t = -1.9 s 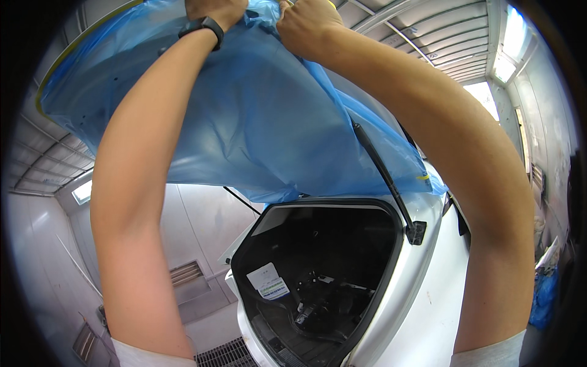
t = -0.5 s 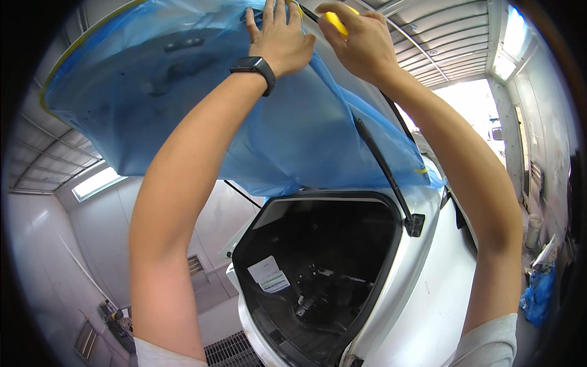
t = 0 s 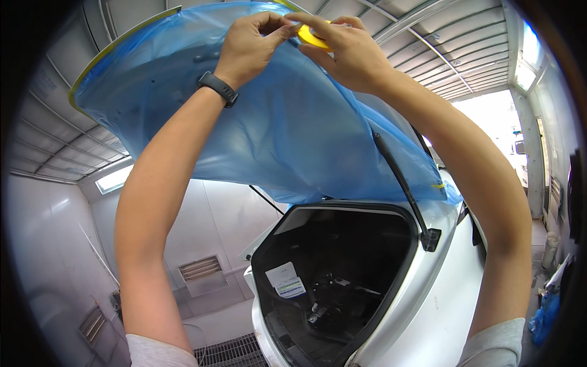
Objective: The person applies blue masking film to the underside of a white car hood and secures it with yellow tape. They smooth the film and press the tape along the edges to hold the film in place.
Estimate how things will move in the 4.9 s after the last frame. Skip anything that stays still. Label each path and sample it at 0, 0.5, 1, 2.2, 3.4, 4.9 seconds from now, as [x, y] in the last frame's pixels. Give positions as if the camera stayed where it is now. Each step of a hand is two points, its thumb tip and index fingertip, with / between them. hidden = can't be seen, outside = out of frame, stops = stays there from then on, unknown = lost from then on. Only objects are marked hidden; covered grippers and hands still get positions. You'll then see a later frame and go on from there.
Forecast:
yellow masking tape roll: [314, 35] [307, 10] hidden hidden hidden [306, 11]
left hand: [292, 26]/[290, 25] outside outside [268, 18]/[270, 2] [256, 22]/[257, 3] [248, 4]/[243, 5]
right hand: [307, 43]/[285, 21] [313, 14]/[283, 1] [298, 13]/[293, 8] [289, 15]/[296, 11] outside [312, 20]/[289, 8]

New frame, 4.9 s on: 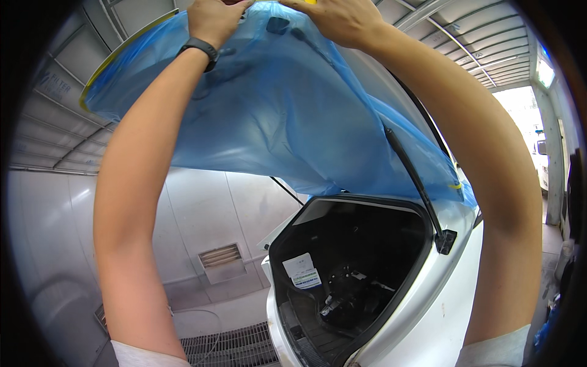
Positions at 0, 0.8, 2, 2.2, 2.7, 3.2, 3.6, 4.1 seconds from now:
yellow masking tape roll: [310, 2] hidden [309, 6] [310, 6] hidden hidden hidden [304, 18]
left hand: outside/[245, 1] outside [280, 5]/outside [289, 12]/outside [296, 15]/outside [321, 29]/outside [315, 31]/[305, 5] [288, 3]/[291, 1]
right hand: [317, 11]/[292, 1] [287, 4]/outside [311, 32]/[318, 36] [312, 34]/[320, 37] [307, 8]/[313, 10] outside [333, 9]/outside [300, 31]/outside

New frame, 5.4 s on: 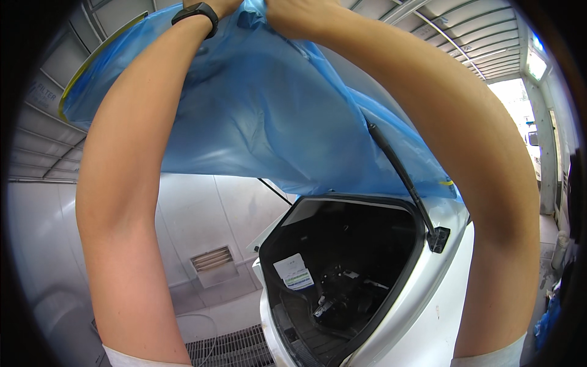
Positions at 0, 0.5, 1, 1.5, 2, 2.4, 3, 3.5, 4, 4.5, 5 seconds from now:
yellow masking tape roll: hidden hidden hidden [351, 28] [337, 22] [326, 17] [287, 7] hidden hidden hidden hidden
left hand: outside [239, 10]/outside [264, 4]/outside [274, 8]/outside [323, 32]/outside [330, 49]/[321, 9] [262, 6]/[267, 5] outside outside outside [265, 10]/outside
right hand: [277, 11]/[288, 15] [280, 12]/[287, 15] [280, 16]/[286, 15] [334, 38]/[337, 36] [342, 35]/[346, 37] [323, 39]/[320, 32] [273, 17]/outside [276, 10]/[279, 8] [274, 7]/[281, 8] [271, 6]/[277, 8] outside

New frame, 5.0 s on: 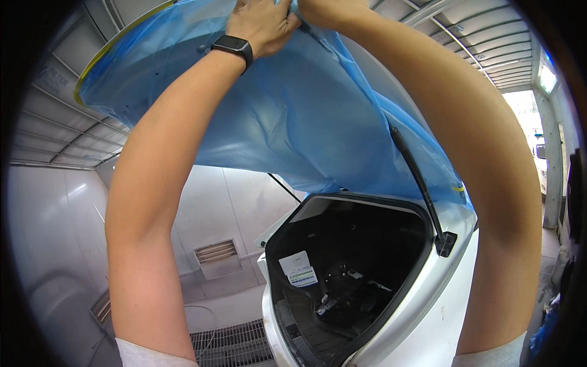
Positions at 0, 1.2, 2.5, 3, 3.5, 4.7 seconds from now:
left hand: [295, 8]/outside [315, 177]/[321, 163] outside outside outside outside

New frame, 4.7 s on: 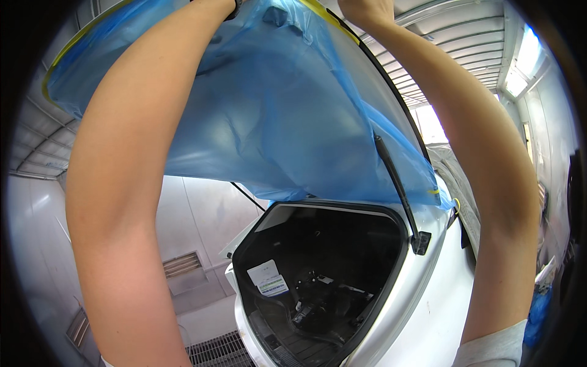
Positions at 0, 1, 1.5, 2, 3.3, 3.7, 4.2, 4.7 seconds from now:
left hand: outside [96, 34]/[84, 27] [75, 56]/[67, 61] unknown
right hand: outside outside [121, 15]/outside [94, 35]/[112, 4] [113, 36]/[95, 27] [93, 18]/[103, 12] [91, 16]/[102, 8] outside

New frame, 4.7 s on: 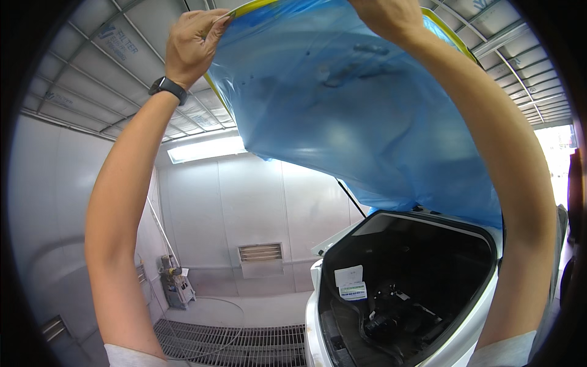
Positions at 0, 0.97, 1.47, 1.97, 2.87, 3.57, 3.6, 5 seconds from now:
yellow masking tape roll: hidden hidden [358, 5] [398, 21] [471, 235] [514, 127] [513, 125] hidden
left hand: [239, 24]/[232, 12] outside outside outside [260, 139]/[253, 112] [442, 255]/[461, 245] [452, 230]/[469, 219] [494, 133]/[486, 129]
right hand: outside outside outside outside [459, 250]/[450, 235] [498, 146]/[498, 136] [497, 146]/[497, 137] [518, 139]/[512, 136]

